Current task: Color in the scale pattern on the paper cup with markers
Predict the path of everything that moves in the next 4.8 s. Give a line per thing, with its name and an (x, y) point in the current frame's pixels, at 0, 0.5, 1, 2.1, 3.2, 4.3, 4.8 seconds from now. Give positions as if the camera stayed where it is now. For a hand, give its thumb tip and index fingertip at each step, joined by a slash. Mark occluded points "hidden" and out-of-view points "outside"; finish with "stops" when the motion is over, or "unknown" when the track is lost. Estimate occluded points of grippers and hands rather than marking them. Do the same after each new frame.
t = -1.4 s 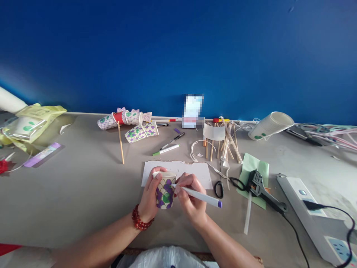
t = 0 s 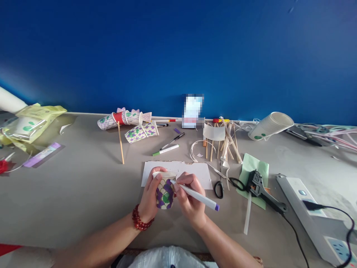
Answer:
white marker with purple end: (196, 195) (203, 190) (204, 183) (199, 202) (196, 198) (199, 196) (199, 195)
right hand: (177, 184)/(178, 188) (187, 182)/(186, 188) (189, 175)/(190, 182) (178, 192)/(180, 196) (177, 188)/(177, 191) (182, 184)/(181, 190) (182, 184)/(181, 190)

